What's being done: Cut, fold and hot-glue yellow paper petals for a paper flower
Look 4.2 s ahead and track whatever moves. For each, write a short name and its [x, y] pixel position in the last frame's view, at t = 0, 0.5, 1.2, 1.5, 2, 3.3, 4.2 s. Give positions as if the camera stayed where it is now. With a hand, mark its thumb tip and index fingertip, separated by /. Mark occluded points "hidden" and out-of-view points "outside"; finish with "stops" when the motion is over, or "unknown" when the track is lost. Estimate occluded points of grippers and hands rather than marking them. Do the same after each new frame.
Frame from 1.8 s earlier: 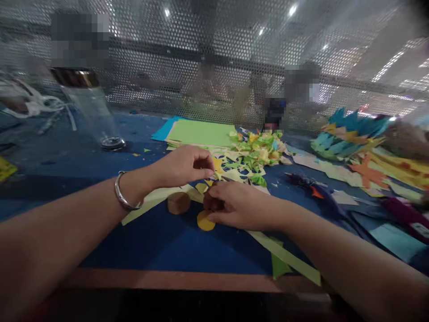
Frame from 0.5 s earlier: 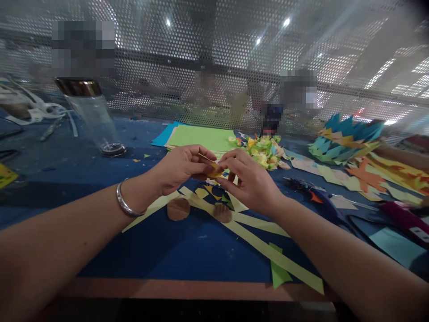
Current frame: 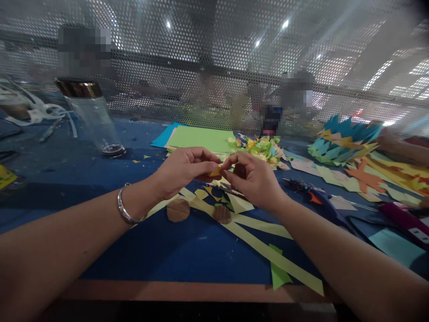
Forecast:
left hand: [222, 167]/[221, 164] [224, 173]/[220, 163] [213, 183]/[217, 173] [216, 178]/[214, 166] [209, 175]/[208, 165] [220, 164]/[213, 166] [226, 175]/[223, 170]
right hand: [224, 173]/[226, 172] [224, 174]/[227, 169] [222, 181]/[223, 177] [221, 180]/[223, 179] [226, 180]/[232, 179] [224, 179]/[224, 176] [225, 171]/[228, 171]

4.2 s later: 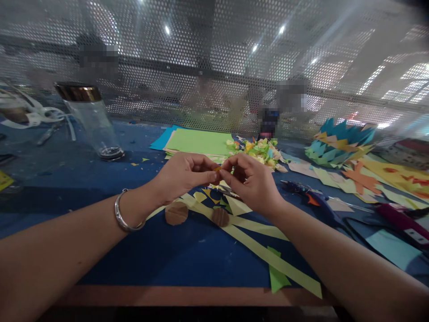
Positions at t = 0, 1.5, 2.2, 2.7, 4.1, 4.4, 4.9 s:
left hand: [224, 177]/[221, 173] [221, 179]/[217, 182] [220, 178]/[215, 184] [199, 201]/[203, 194] [218, 172]/[216, 168] [218, 166]/[214, 161] [219, 165]/[212, 146]

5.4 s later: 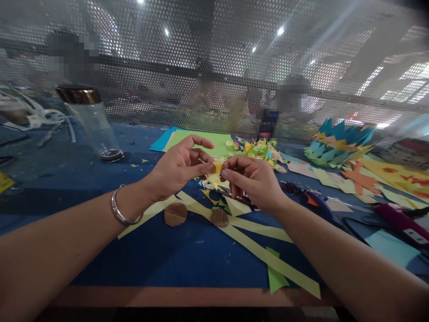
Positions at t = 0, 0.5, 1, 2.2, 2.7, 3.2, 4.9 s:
left hand: [217, 167]/[211, 149] [216, 165]/[214, 150] [218, 173]/[212, 155] [221, 174]/[211, 156] [217, 173]/[204, 160] [218, 173]/[213, 167] [214, 171]/[209, 170]

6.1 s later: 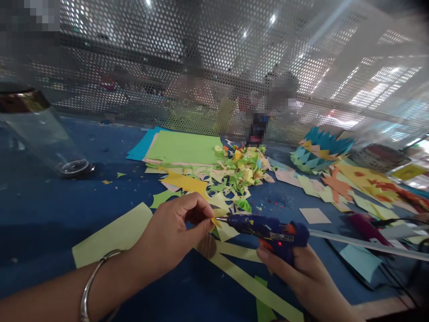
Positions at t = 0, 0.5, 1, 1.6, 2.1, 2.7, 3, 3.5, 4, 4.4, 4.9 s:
small yellow paper petal: [216, 220] [216, 221] [216, 219] [216, 216] [216, 211] [214, 216] [216, 217] [219, 217] [220, 217] [219, 213] [218, 216]
blue hot glue gun: [272, 233] [274, 236] [276, 237] [294, 213] [296, 210] [298, 218] stops
left hand: [210, 220]/[210, 222] [210, 221]/[210, 223] [209, 219]/[210, 222] [212, 217]/[208, 217] [216, 217]/[208, 208] [221, 222]/[208, 207] [222, 221]/[218, 204] [219, 220]/[216, 211] [221, 221]/[220, 209] [219, 214]/[219, 207] [222, 216]/[219, 206]
right hand: [258, 251]/[263, 259] [258, 249]/[259, 248] [259, 249]/[261, 252] [282, 225]/[298, 250] [289, 206]/[300, 209] [223, 223]/[226, 225] [226, 220]/[226, 223] [226, 222]/[227, 228] [227, 218]/[232, 225] [229, 220]/[229, 224] [223, 225]/[224, 224]

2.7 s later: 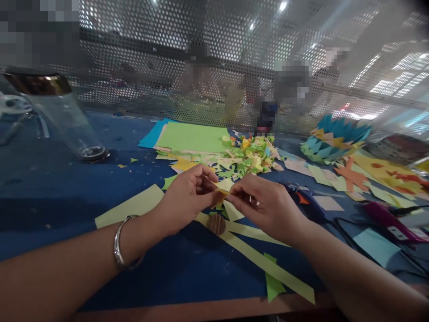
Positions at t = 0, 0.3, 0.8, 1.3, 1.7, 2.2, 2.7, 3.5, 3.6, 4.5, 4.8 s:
left hand: [229, 195]/[216, 184] [230, 195]/[226, 180] [227, 195]/[224, 187] [229, 195]/[228, 185] [228, 188]/[227, 182] [230, 188]/[227, 181] [232, 188]/[228, 183] [231, 191]/[226, 185] [230, 190]/[227, 185] [234, 196]/[231, 180] [230, 202]/[227, 177]

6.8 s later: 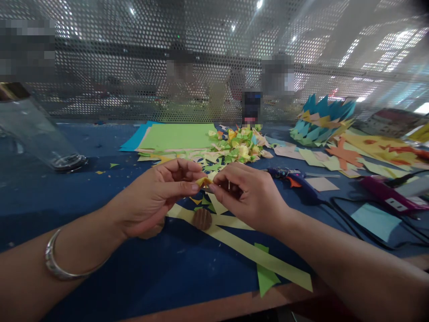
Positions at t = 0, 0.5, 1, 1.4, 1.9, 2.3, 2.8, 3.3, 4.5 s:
small yellow paper petal: [204, 182] [199, 181] [198, 174] [190, 170] [188, 168] [188, 168] [189, 168] [190, 169] [196, 176]
blue hot glue gun: [296, 182] [296, 182] [296, 182] [296, 182] [296, 182] [296, 182] [296, 182] [296, 182] [336, 182]
left hand: [203, 187]/[200, 171] [199, 179]/[195, 169] [195, 172]/[190, 162] [189, 166]/[178, 160] [183, 163]/[175, 160] [183, 163]/[177, 163] [189, 168]/[179, 160] [189, 167]/[180, 159] [195, 175]/[190, 169]
right hand: [215, 187]/[220, 193] [208, 193]/[215, 192] [220, 180]/[223, 187] [223, 184]/[226, 187] [205, 217]/[210, 212] [206, 211]/[207, 210] [208, 189]/[210, 193] [232, 165]/[238, 171] [337, 175]/[352, 192]

